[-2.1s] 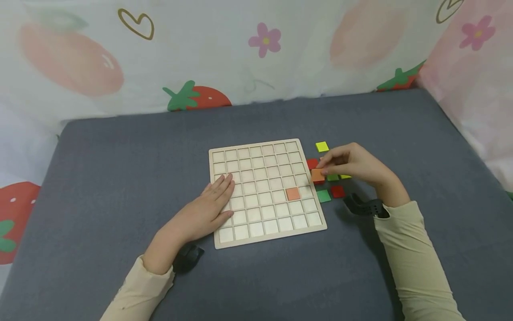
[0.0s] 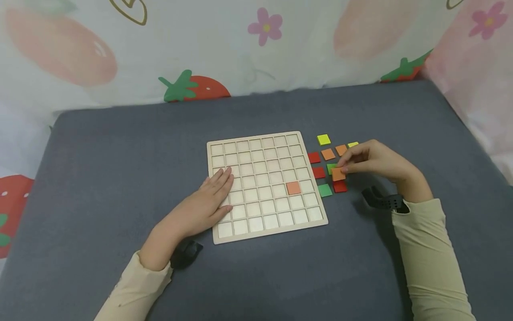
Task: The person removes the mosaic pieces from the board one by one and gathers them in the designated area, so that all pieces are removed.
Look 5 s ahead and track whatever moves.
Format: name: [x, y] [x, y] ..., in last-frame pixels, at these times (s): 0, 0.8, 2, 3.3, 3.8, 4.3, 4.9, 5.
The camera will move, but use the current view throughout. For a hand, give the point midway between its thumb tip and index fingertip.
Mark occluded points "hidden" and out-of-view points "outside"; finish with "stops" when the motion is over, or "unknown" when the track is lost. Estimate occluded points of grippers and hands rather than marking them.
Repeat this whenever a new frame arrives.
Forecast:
orange square mosaic tile: [338, 174] [346, 177] [352, 181] stops
right hand: [331, 168] [339, 171] [343, 175] [346, 175] [345, 172] [338, 172] [335, 172] [332, 172]

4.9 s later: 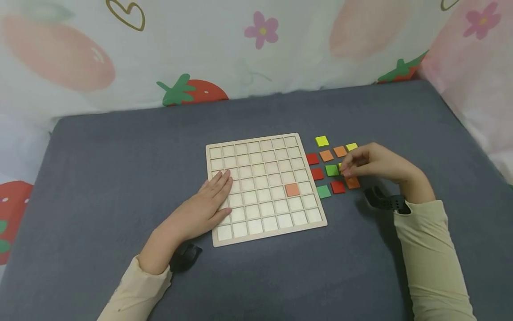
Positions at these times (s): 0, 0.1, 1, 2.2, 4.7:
orange square mosaic tile: [292, 190] [292, 190] [292, 190] [292, 189] [306, 187]
right hand: [333, 173] [330, 173] [297, 182] [289, 187] [302, 182]

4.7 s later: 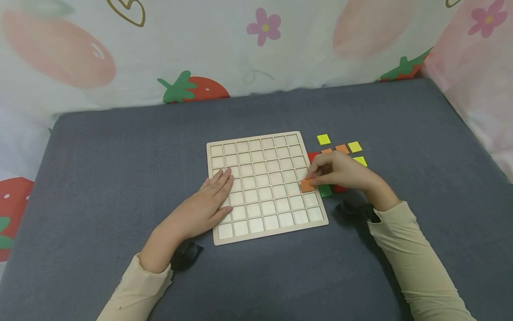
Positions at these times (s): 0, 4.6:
orange square mosaic tile: [307, 185] [346, 178]
right hand: [304, 181] [338, 173]

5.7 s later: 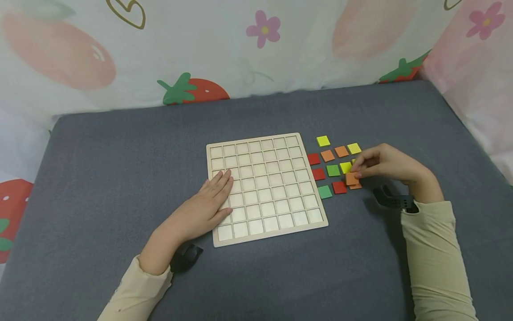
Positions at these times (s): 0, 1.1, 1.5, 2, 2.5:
orange square mosaic tile: [352, 179] [361, 176] [364, 177] stops
right hand: [343, 173] [352, 171] [356, 172] stops

